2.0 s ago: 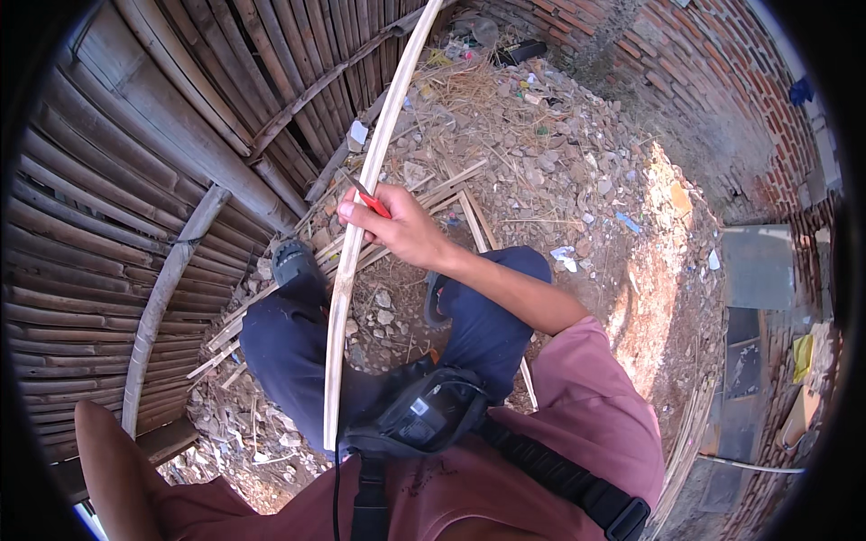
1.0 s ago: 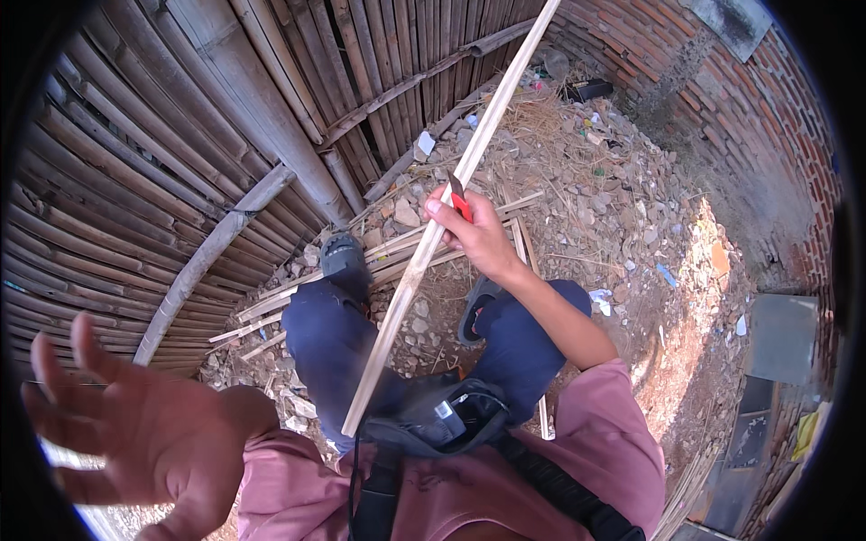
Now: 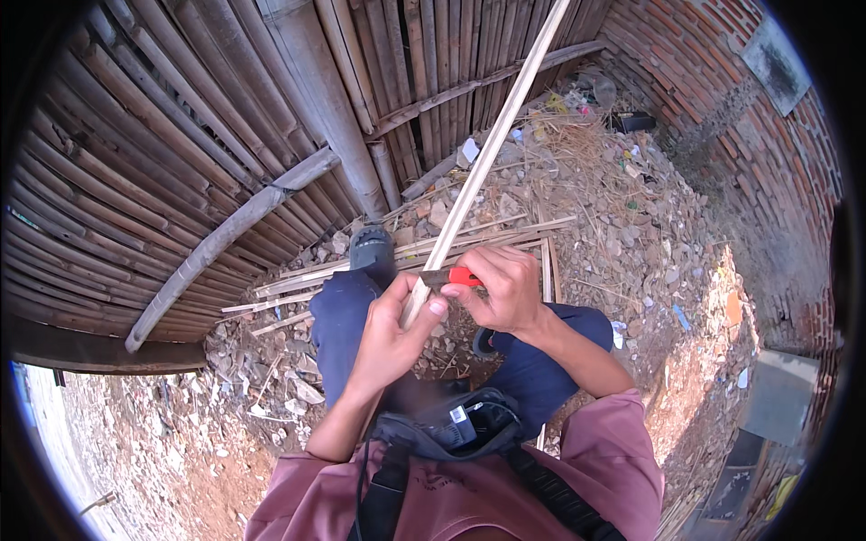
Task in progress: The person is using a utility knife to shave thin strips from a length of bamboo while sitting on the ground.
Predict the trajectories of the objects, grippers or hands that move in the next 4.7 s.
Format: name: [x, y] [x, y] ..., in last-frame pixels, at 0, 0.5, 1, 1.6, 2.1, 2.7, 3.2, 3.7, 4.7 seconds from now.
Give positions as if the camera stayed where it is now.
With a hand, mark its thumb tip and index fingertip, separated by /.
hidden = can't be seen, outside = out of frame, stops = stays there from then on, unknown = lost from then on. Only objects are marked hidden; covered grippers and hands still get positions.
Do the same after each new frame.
long pale bamboo strip: [467, 200] [471, 198] [483, 193] [457, 185] [467, 192] [476, 196] [481, 191] [492, 206] [490, 210]
red utility knife: [465, 277] [466, 278] [540, 198] [476, 266] [462, 286] [499, 235] [471, 273] [537, 203] [521, 223]
left hand: [443, 298]/[435, 295] [441, 297]/[429, 295] [434, 318]/[424, 321] [438, 305]/[421, 304] [445, 302]/[428, 296] [437, 313]/[423, 314] [420, 314]/[414, 312] [419, 335]/[411, 335] [428, 332]/[426, 330]
right hand: [440, 290]/[467, 273] [439, 290]/[474, 277] [524, 189]/[538, 208] [448, 285]/[474, 264] [434, 302]/[466, 284] [471, 242]/[499, 243] [441, 288]/[479, 272] [509, 205]/[530, 212] [488, 222]/[470, 212]

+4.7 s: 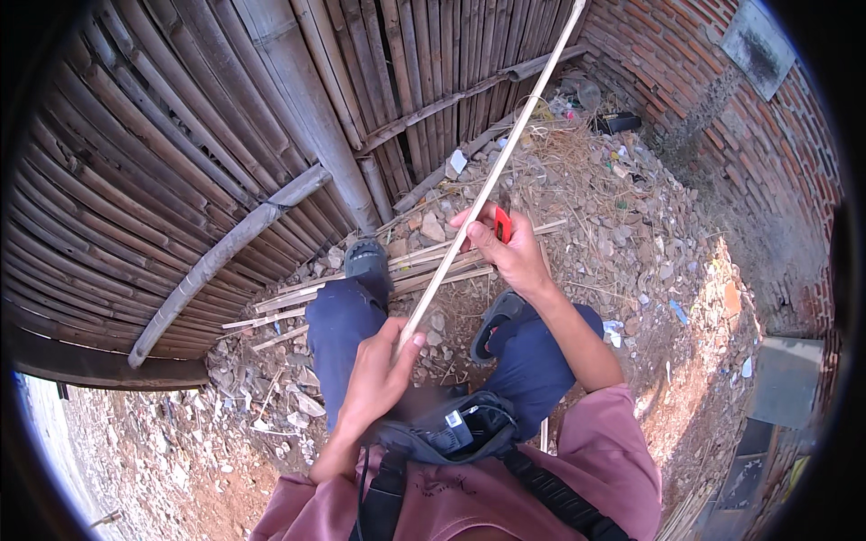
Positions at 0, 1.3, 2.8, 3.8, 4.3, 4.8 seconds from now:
long pale bamboo strip: [474, 214] [444, 203] [454, 221] [482, 233] [469, 242] [480, 241]
red utility knife: [503, 225] [435, 295] [509, 184] [543, 197] [617, 190] [588, 190]
left hand: [420, 334]/[419, 332] [413, 309]/[407, 313] [392, 355]/[386, 353] [401, 352]/[395, 356] [384, 359]/[371, 359] [392, 351]/[375, 354]
right hand: [470, 225]/[455, 217] [416, 307]/[442, 296] [496, 176]/[509, 191] [531, 170]/[508, 160] [629, 157]/[638, 154] [599, 151]/[588, 133]

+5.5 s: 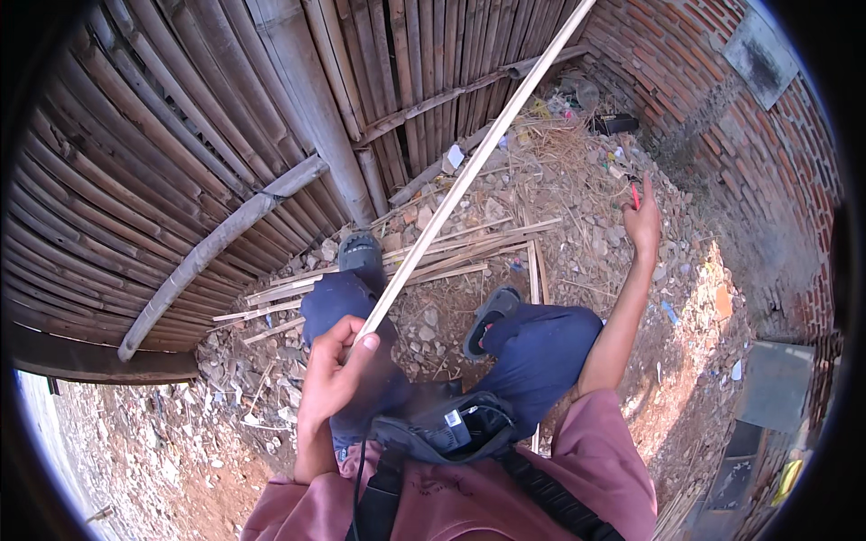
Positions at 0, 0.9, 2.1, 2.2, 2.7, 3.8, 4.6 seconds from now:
long pale bamboo strip: [449, 206] [419, 203] [432, 207] [432, 207] [432, 202] [440, 225] [460, 240]
red utility knife: [635, 199] [432, 290] [425, 297] [425, 298] [431, 283] [508, 183] [541, 201]
left hand: [379, 334]/[376, 340] [401, 314]/[391, 308] [402, 308]/[394, 307] [402, 307]/[394, 307] [401, 308]/[392, 306] [374, 363]/[365, 367] [376, 346]/[351, 323]
right hand: [634, 195]/[655, 173] [406, 308]/[428, 281] [402, 311]/[427, 295] [402, 310]/[428, 295] [406, 297]/[433, 282] [486, 175]/[497, 187] [531, 174]/[508, 173]

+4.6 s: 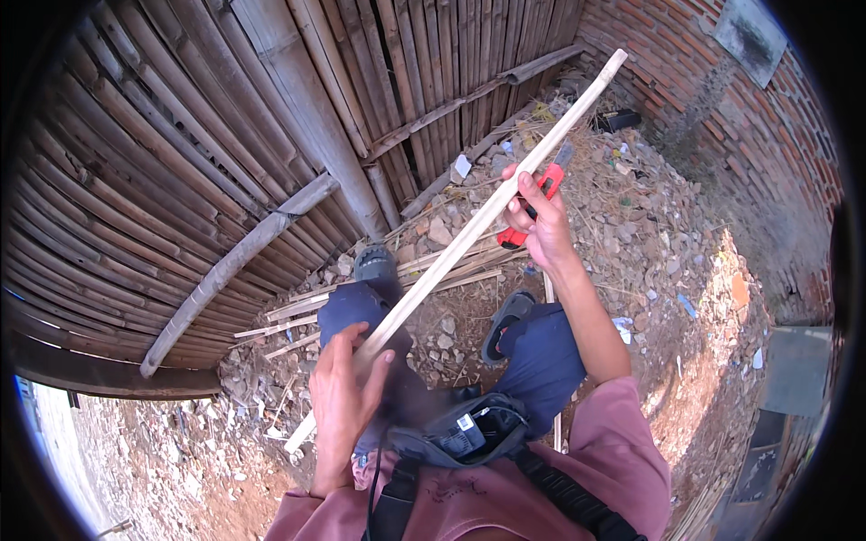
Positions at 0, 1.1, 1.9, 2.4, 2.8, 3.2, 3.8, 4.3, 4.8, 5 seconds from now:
long pale bamboo strip: [460, 245] [461, 207] [454, 207] [450, 207] [465, 231] [432, 212] [449, 211] [449, 211] [461, 236] [449, 234]
red utility knife: [536, 200] [485, 239] [459, 273] [458, 269] [520, 180] [458, 266] [450, 280] [457, 269] [519, 180] [521, 193]
left hand: [387, 352]/[362, 331] [420, 306]/[417, 306] [426, 308]/[414, 302] [422, 313]/[408, 311] [421, 334]/[412, 336] [408, 317]/[398, 319] [423, 320]/[408, 318] [420, 320]/[404, 321] [418, 343]/[406, 343] [413, 341]/[402, 347]
right hand: [523, 176]/[501, 177] [479, 243]/[481, 242] [432, 290]/[462, 272] [432, 286]/[465, 268] [501, 185]/[512, 197] [434, 280]/[459, 266] [423, 300]/[457, 277] [427, 288]/[466, 269] [499, 184]/[513, 201] [512, 196]/[514, 211]

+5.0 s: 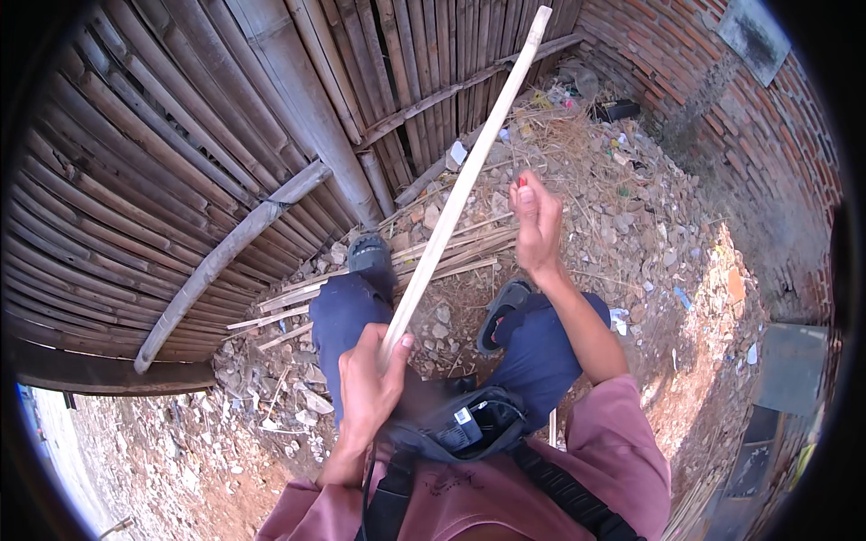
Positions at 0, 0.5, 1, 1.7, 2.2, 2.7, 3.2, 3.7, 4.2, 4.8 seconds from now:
long pale bamboo strip: [447, 225] [470, 212] [472, 214] [458, 204] [459, 204] [460, 206] [431, 209] [445, 207] [438, 210] [432, 230]
red utility knife: [522, 183] [500, 221] [509, 197] [448, 284] [450, 281] [498, 214] [455, 261] [442, 282] [456, 254] [566, 162]
left hand: [409, 335]/[398, 341] [417, 329]/[409, 327] [408, 328]/[405, 328] [412, 320]/[412, 318] [411, 321]/[409, 318] [408, 329]/[406, 325] [392, 324]/[389, 326] [403, 327]/[398, 324] [399, 333]/[390, 329] [379, 364]/[376, 367]
right hand: [514, 186]/[515, 202] [472, 213]/[450, 214] [504, 204]/[489, 208] [420, 307]/[450, 272] [420, 303]/[458, 269] [469, 222]/[498, 219] [432, 276]/[457, 258] [417, 302]/[449, 275] [427, 273]/[468, 254] [577, 132]/[542, 145]

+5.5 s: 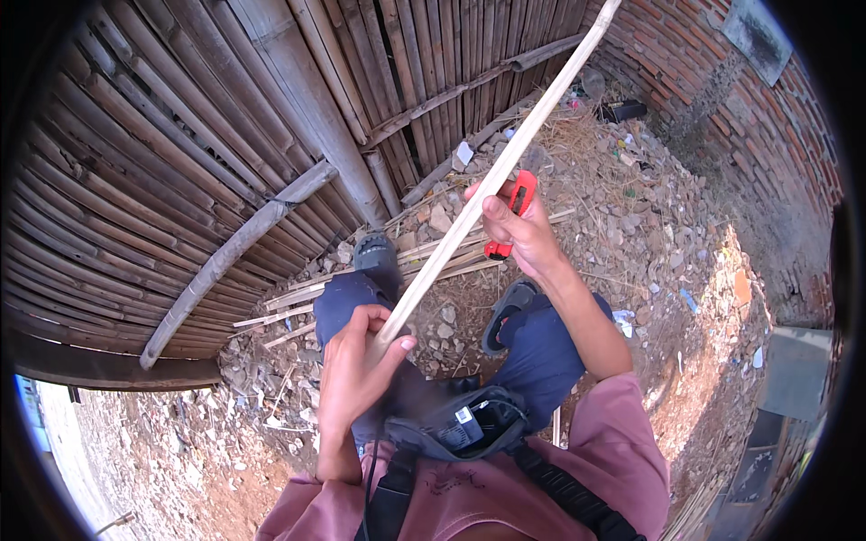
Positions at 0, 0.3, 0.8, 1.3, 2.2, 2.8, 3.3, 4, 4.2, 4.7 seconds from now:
long pale bamboo strip: [467, 219] [465, 218] [454, 209] [457, 210] [458, 224] [437, 213] [460, 215] [427, 208] [431, 210] [440, 213]
red utility knife: [516, 207] [525, 198] [450, 268] [453, 267] [550, 150] [437, 280] [478, 228] [444, 276] [435, 285] [479, 218]
left hand: [402, 330]/[390, 324] [412, 307]/[408, 303] [409, 299]/[412, 299] [408, 305]/[420, 310] [393, 337]/[404, 347] [423, 322]/[408, 306] [451, 336]/[412, 294] [415, 307]/[413, 311] [418, 307]/[411, 307] [418, 313]/[410, 321]
right hand: [484, 199]/[468, 194] [496, 196]/[474, 190] [425, 287]/[452, 264] [424, 286]/[459, 264] [543, 154]/[535, 168] [416, 298]/[439, 277] [446, 232]/[442, 224] [425, 293]/[446, 270] [414, 304]/[439, 281] [458, 228]/[478, 226]

